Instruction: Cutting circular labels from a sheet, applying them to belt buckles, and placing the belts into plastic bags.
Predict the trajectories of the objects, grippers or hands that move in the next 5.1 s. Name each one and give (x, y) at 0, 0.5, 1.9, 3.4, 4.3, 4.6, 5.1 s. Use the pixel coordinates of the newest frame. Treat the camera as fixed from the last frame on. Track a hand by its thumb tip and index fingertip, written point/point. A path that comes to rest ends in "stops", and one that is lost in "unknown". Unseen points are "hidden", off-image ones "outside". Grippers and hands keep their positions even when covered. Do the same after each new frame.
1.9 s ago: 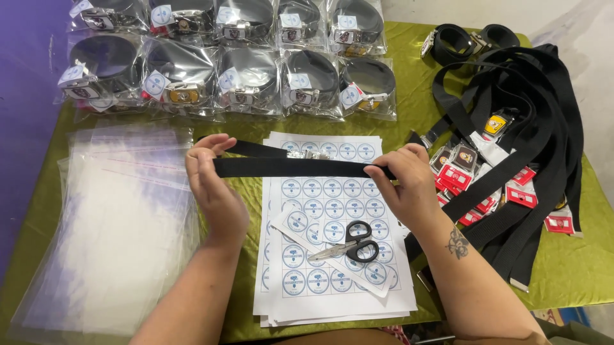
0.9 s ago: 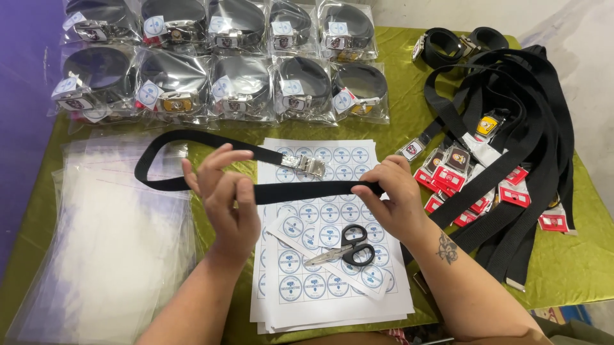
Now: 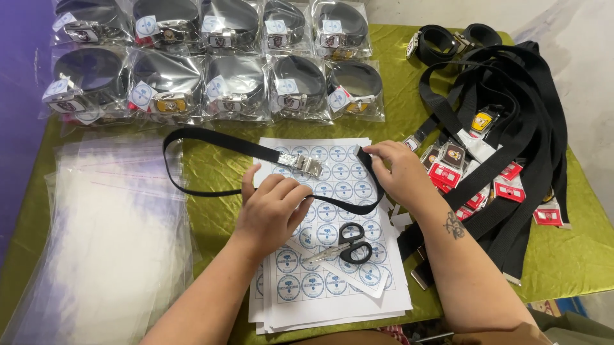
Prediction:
black belt with silver buckle: (235, 192) (245, 200) (297, 173) (312, 178) (310, 176) (311, 176) (319, 179)
right hand: (375, 157)/(365, 151) (361, 167)/(349, 167) (326, 208)/(322, 200) (351, 184)/(347, 191) (330, 197)/(326, 193) (335, 198)/(324, 197) (354, 179)/(348, 186)

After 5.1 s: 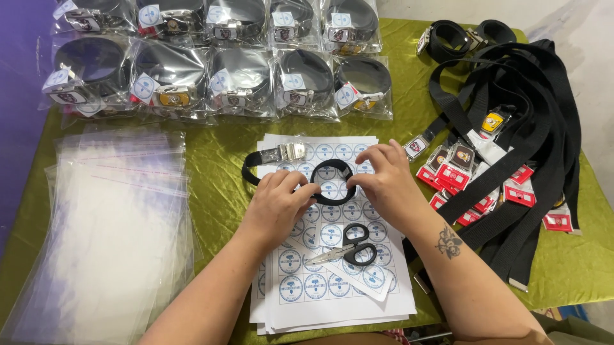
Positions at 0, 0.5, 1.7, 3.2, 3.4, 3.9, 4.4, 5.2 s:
black belt with silver buckle: (324, 177) (318, 172) (328, 177) (343, 160) (343, 159) (343, 158) (342, 158) (348, 148)
clear plastic bag: hidden hidden hidden hidden hidden (131, 212) (146, 202) (254, 181)
left hand: (310, 198)/(314, 191) (312, 198)/(314, 183) (310, 195)/(316, 193) (301, 189)/(301, 164) (243, 170)/(231, 143) (148, 181)/(125, 160) (190, 163)/(166, 118) (342, 209)/(341, 166)
right hand: (359, 179)/(353, 185) (337, 197)/(330, 195) (345, 191)/(333, 188) (352, 179)/(359, 174) (352, 179)/(359, 175) (352, 180)/(343, 166) (346, 179)/(344, 158) (343, 177)/(343, 152)

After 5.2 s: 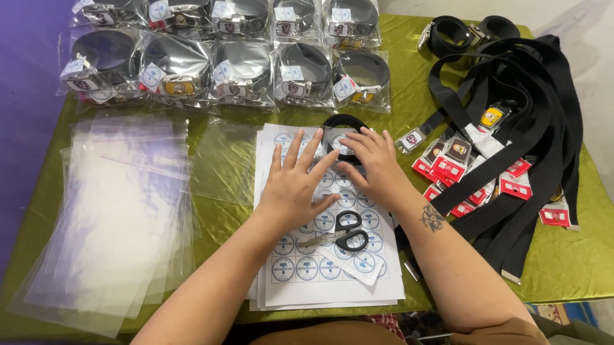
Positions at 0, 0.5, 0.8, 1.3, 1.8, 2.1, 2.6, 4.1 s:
black belt with silver buckle: (344, 138) (347, 150) (346, 160) (346, 162) (344, 161) (341, 162) (341, 162) (323, 173)
clear plastic bag: (251, 165) (247, 154) (247, 154) (247, 154) (247, 154) (247, 154) (244, 159) (287, 149)
left hand: (336, 196)/(336, 154) (310, 168)/(310, 167) (308, 165)/(307, 166) (310, 167)/(311, 158) (310, 167)/(315, 165) (317, 176)/(326, 168) (274, 185)/(284, 148) (329, 185)/(354, 174)
right hand: (339, 165)/(339, 142) (347, 169)/(344, 163) (355, 178)/(351, 178) (334, 188)/(335, 174) (361, 186)/(356, 180) (355, 189)/(352, 177) (346, 178)/(346, 151) (331, 189)/(336, 175)

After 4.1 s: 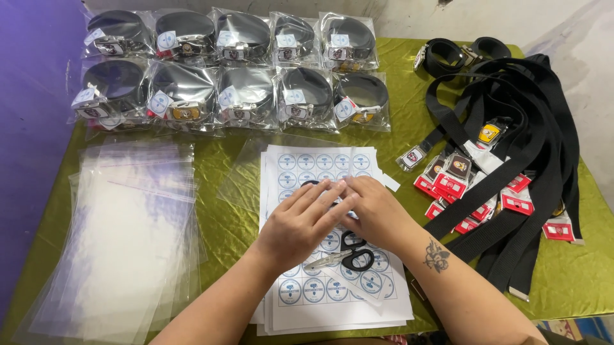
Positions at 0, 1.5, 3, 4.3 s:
black belt with silver buckle: (326, 194) (328, 186) (347, 175) (313, 179)
clear plastic bag: (293, 174) (301, 162) (295, 164) (279, 174)
left hand: (334, 207)/(358, 197) (311, 195)/(317, 168) (320, 208)/(354, 189) (289, 174)/(301, 157)
right hand: (335, 210)/(339, 195) (331, 192)/(328, 172) (351, 183)/(352, 162) (324, 209)/(323, 179)

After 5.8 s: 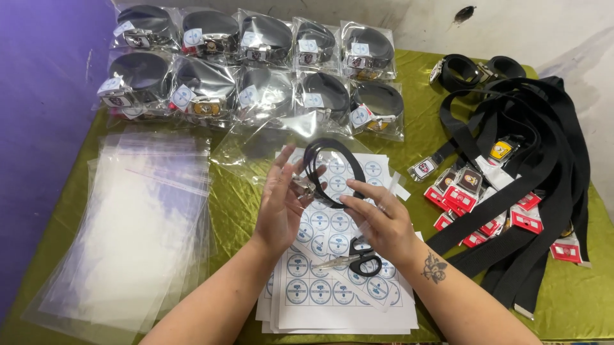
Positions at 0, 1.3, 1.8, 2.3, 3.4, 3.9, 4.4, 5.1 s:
black belt with silver buckle: (332, 173) (331, 174) (328, 173) (337, 175) (334, 171) (323, 172) (310, 158) (310, 158)
clear plastic bag: (293, 161) (340, 193) (341, 195) (348, 197) (342, 190) (336, 184) (335, 167) (335, 167)
small paper label with blue circle: hidden hidden hidden hidden hidden hidden (321, 224) (317, 174)
left hand: (287, 165)/(293, 147) (292, 175)/(314, 160) (293, 174)/(317, 160) (317, 190)/(326, 161) (325, 190)/(335, 168) (300, 181)/(307, 165) (338, 234)/(333, 218) (316, 180)/(317, 172)
right hand: (348, 206)/(340, 198) (335, 216)/(339, 197) (336, 216)/(327, 201) (334, 219)/(340, 212) (340, 211)/(333, 202) (350, 196)/(343, 188) (436, 165)/(423, 163) (365, 261)/(361, 250)

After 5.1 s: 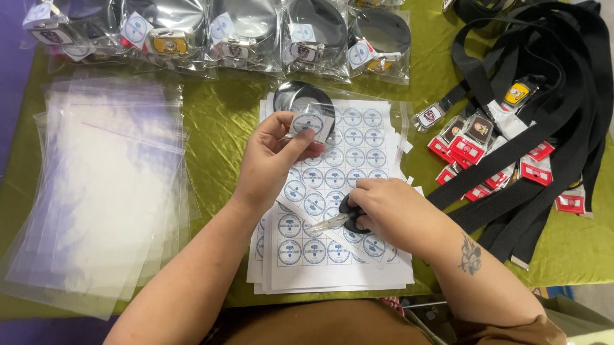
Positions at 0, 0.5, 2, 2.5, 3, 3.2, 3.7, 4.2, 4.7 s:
black-handled scissors: (343, 218) (359, 199) (351, 196) (351, 197) (350, 194) stops
small paper label with blue circle: (311, 127) (305, 129) (327, 160) stops
left hand: (309, 133)/(310, 125) (310, 128)/(307, 134) (333, 162)/(320, 172) (334, 162)/(320, 169) (333, 161)/(318, 173) stops
right hand: (363, 220)/(359, 209) (345, 223)/(345, 209) (355, 211)/(333, 202) (354, 212)/(333, 202) (350, 211)/(333, 204) (349, 211)/(333, 204) (347, 211)/(336, 208) stops

